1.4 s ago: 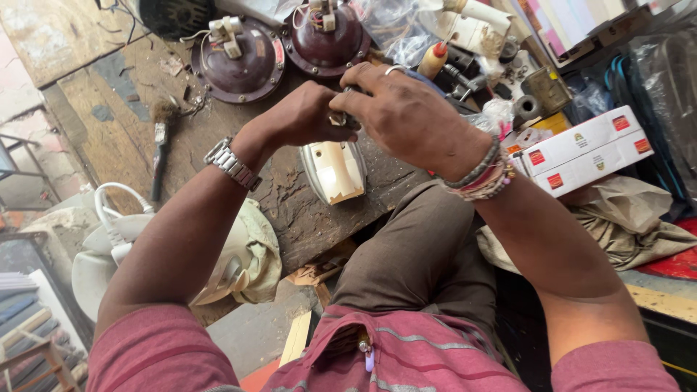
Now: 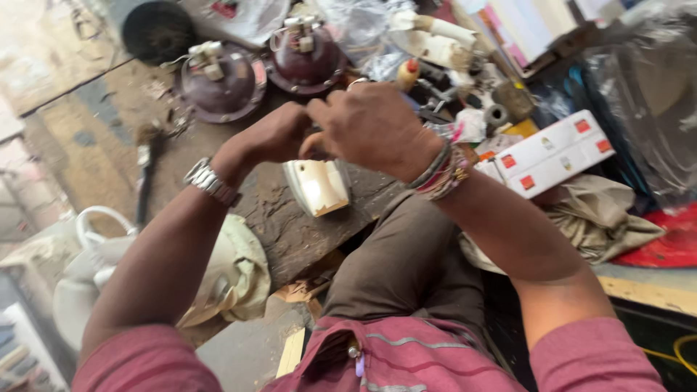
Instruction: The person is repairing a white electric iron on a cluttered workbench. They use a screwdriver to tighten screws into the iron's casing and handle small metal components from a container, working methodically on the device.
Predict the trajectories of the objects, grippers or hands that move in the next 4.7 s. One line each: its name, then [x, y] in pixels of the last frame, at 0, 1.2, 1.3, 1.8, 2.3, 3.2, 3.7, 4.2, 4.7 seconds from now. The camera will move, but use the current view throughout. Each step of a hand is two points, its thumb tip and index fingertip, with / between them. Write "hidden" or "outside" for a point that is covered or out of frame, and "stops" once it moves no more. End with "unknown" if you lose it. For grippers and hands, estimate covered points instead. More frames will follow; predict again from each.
right hand: [324, 152]/[341, 119] [323, 160]/[307, 118] [322, 146]/[321, 119] [317, 157]/[334, 115] [329, 141]/[326, 125] [317, 165]/[321, 118] [318, 146]/[320, 119] [312, 151]/[335, 116] [337, 139]/[324, 133]

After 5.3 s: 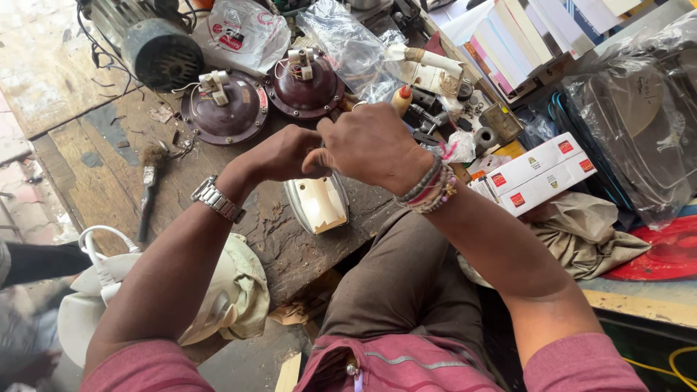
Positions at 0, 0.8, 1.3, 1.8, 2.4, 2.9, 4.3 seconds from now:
left hand: [326, 175]/[329, 156] [327, 174]/[331, 150] [324, 173]/[319, 155] [307, 183]/[323, 152] [308, 185]/[314, 159] [309, 186]/[310, 162] [318, 184]/[326, 155]
right hand: [324, 167]/[351, 149] [315, 179]/[314, 128] [328, 146]/[316, 126] [320, 161]/[335, 146] [321, 161]/[333, 139] [307, 151]/[332, 135] [322, 148]/[328, 129]

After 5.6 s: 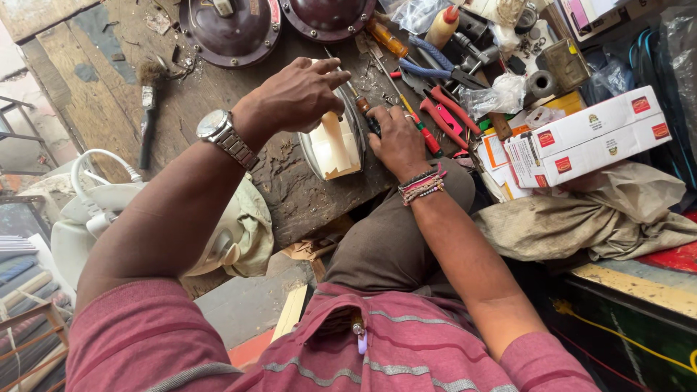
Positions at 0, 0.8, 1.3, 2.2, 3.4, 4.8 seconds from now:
left hand: [327, 104]/[340, 115] [338, 105]/[339, 116] [330, 136]/[330, 77] [333, 136]/[314, 91] [325, 128]/[330, 88] [318, 125]/[334, 77]
right hand: [370, 137]/[373, 114] [370, 137]/[374, 114] [372, 139]/[374, 114] [365, 133]/[373, 117] [353, 177]/[335, 125] [373, 155]/[366, 121]

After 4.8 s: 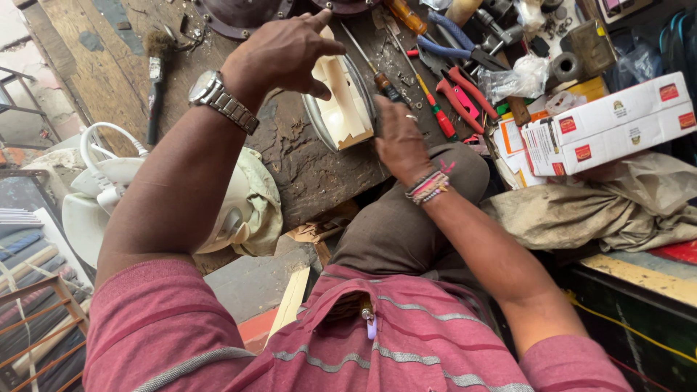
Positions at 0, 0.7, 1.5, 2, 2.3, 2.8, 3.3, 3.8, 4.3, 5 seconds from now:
screwdriver with black and brown handle: [380, 79] [380, 79] [380, 79] [380, 79] [380, 79] [381, 79] [433, 56] [405, 54] [374, 51] [347, 63]
left hand: [328, 98]/[348, 46] [338, 81]/[347, 77] [341, 102]/[342, 79] [328, 102]/[358, 35] [323, 114]/[313, 62] [331, 113]/[322, 53] stops
right hand: [384, 133]/[379, 96] [381, 130]/[377, 124] [343, 152]/[355, 97] [342, 145]/[344, 108] [348, 148]/[351, 108] [385, 114]/[390, 84] [435, 49]/[456, 8] [396, 55]/outside [364, 49]/outside [337, 53]/[356, 23]

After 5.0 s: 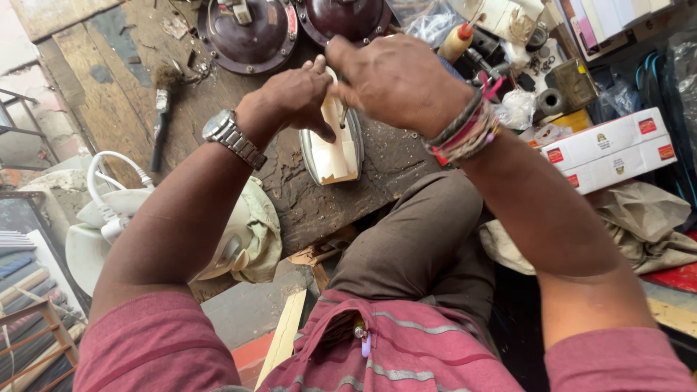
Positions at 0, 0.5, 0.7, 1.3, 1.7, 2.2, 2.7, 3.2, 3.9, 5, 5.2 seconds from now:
screwdriver with black and brown handle: [345, 102] [356, 82] [361, 73] [341, 104] [344, 99] [340, 96] [340, 110] [341, 110] [344, 108] [346, 104] [349, 94]
left hand: [332, 145]/[325, 86] [327, 141]/[307, 112] [331, 144]/[327, 81] [333, 144]/[336, 77] [332, 144]/[338, 72] [332, 142]/[332, 71] [327, 143]/[343, 86] [332, 145]/[337, 82] [327, 145]/[325, 97] [331, 141]/[333, 82] [329, 144]/[322, 81]
right hand: [336, 93]/[353, 65] [313, 49]/[311, 42] [346, 57]/[338, 62] [331, 91]/[346, 62] [328, 79]/[347, 59] [326, 85]/[318, 54] [327, 99]/[345, 64] [328, 78]/[337, 57] [333, 79]/[355, 67] [339, 71]/[352, 58] [350, 82]/[326, 50]

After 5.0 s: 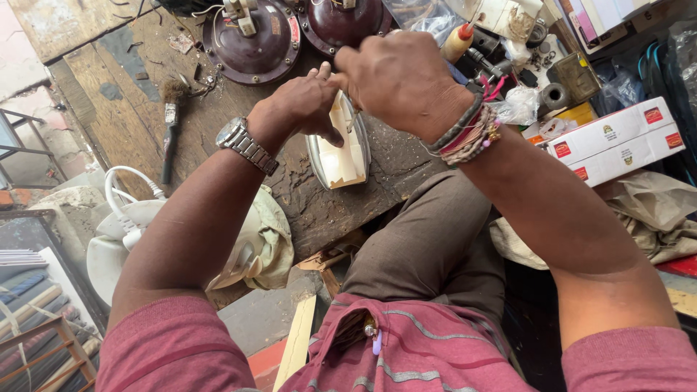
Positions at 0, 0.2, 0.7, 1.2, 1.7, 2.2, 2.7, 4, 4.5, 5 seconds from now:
screwdriver with black and brown handle: [357, 112] [362, 103] [416, 98] [374, 112] [389, 133] stops
left hand: [340, 148]/[340, 90] [338, 151]/[329, 90] [337, 152]/[327, 95] [337, 151]/[325, 96] [333, 153]/[326, 97] [335, 152]/[328, 92] [336, 151]/[328, 95] stops
right hand: [349, 81]/[361, 68] [362, 91]/[338, 61] [423, 115]/[430, 111] [352, 135]/[364, 131] [343, 133]/[347, 125] stops

